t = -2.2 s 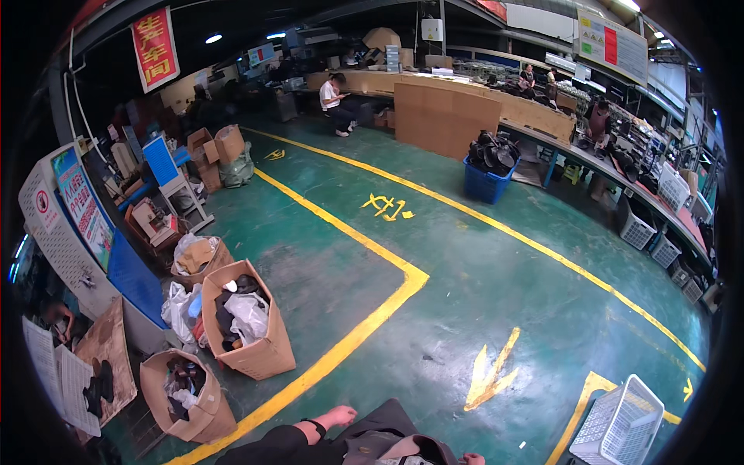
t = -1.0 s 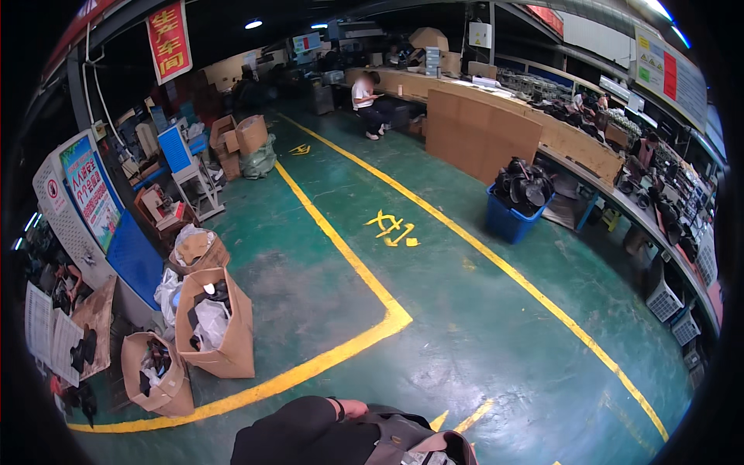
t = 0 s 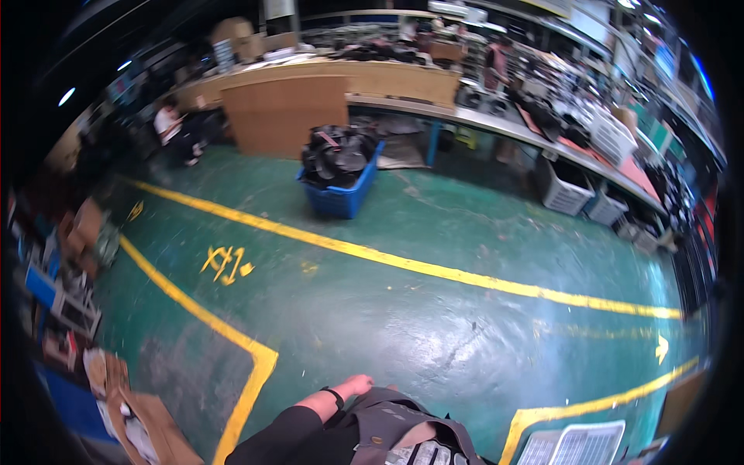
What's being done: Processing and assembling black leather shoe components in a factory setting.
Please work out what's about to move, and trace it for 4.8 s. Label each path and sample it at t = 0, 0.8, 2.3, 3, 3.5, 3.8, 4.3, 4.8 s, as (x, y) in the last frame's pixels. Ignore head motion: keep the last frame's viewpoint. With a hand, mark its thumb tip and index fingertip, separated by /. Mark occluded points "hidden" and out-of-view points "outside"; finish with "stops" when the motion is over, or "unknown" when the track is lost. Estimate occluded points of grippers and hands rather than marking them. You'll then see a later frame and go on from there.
left hand: (372, 388)/(375, 385) (422, 356)/(419, 356) (530, 255)/(527, 260) (556, 242)/(553, 244) (572, 224)/(571, 227) (571, 221)/(570, 224) (585, 209)/(582, 211) (583, 180)/(579, 174)

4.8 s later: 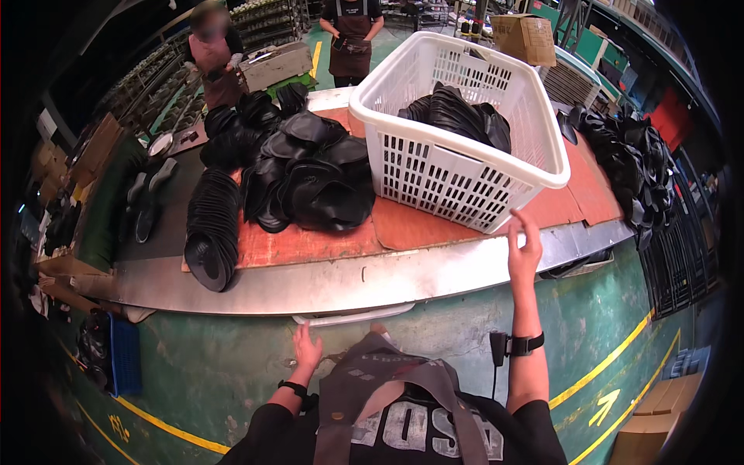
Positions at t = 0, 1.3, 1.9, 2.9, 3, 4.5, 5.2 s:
white plastic basket of black leather pieces: (457, 134) (442, 133) (439, 130) (450, 131) stops
left hand: (319, 340)/(309, 323) (322, 324)/(291, 303) (321, 326)/(289, 305) (331, 311)/(299, 295) (331, 311)/(299, 295) unknown
right hand: (513, 228)/(516, 214) (519, 170)/(515, 171) (519, 169)/(516, 172) (520, 159)/(518, 162) stops

